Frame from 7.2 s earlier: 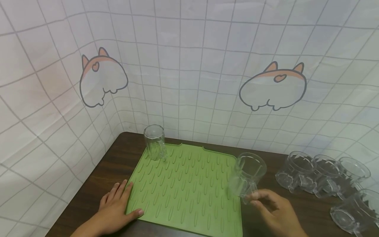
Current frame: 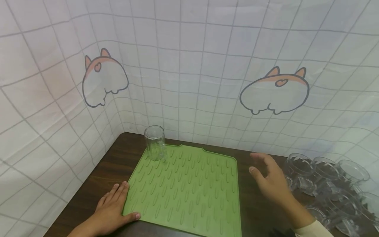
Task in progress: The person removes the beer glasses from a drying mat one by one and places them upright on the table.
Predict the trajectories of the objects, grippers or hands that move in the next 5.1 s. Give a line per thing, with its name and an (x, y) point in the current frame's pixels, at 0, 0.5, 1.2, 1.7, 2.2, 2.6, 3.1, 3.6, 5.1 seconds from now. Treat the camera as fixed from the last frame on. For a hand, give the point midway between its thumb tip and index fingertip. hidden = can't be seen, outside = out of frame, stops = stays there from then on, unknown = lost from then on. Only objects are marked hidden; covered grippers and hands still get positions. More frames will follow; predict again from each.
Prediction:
clear glass beer mug: (155, 143) (155, 143) (155, 143) (155, 143) (155, 143) (155, 143) (155, 143) (155, 143) (172, 150)
right hand: (248, 159) (227, 156) (205, 152) (194, 152) (184, 152) (177, 151) (170, 149) (165, 150) (175, 163)

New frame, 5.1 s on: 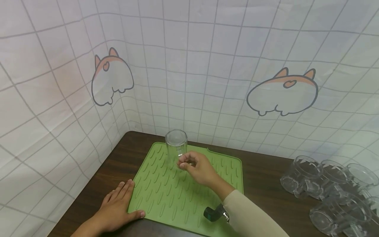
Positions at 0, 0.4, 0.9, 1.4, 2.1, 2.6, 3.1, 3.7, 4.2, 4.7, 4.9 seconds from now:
clear glass beer mug: (177, 149) (184, 152) (193, 156) (202, 163) (212, 171) (214, 173) (214, 173) (214, 173) (214, 174) (212, 174) (210, 175)
right hand: (180, 162) (187, 167) (197, 172) (205, 180) (216, 190) (217, 192) (216, 192) (215, 193) (214, 193) (213, 195) (212, 196)

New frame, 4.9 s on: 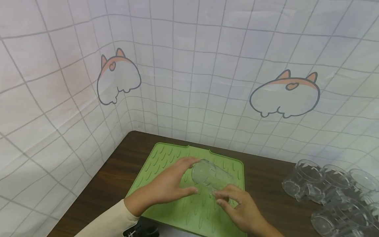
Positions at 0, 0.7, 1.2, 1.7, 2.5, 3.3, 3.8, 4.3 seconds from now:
clear glass beer mug: (213, 176) (212, 175) (212, 175) (212, 176) (211, 172) (213, 169) stops
right hand: (214, 196) (212, 196) (212, 196) (213, 195) (229, 182) (228, 188) stops

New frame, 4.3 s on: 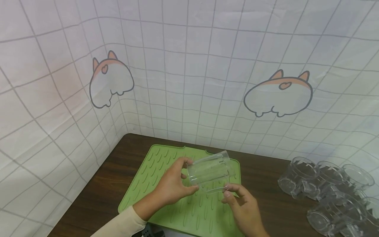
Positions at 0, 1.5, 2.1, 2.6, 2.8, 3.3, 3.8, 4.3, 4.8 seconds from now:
clear glass beer mug: (209, 170) (211, 172) (214, 173) (219, 175) (223, 176) (233, 178) (249, 182) (260, 185) (273, 188)
left hand: (195, 173) (201, 180) (202, 180) (198, 179) (193, 179) (182, 181) (176, 183) (175, 183) (171, 184)
right hand: (223, 187) (211, 191) (214, 193) (219, 196) (223, 197) (234, 199) (250, 204) (261, 206) (274, 208)

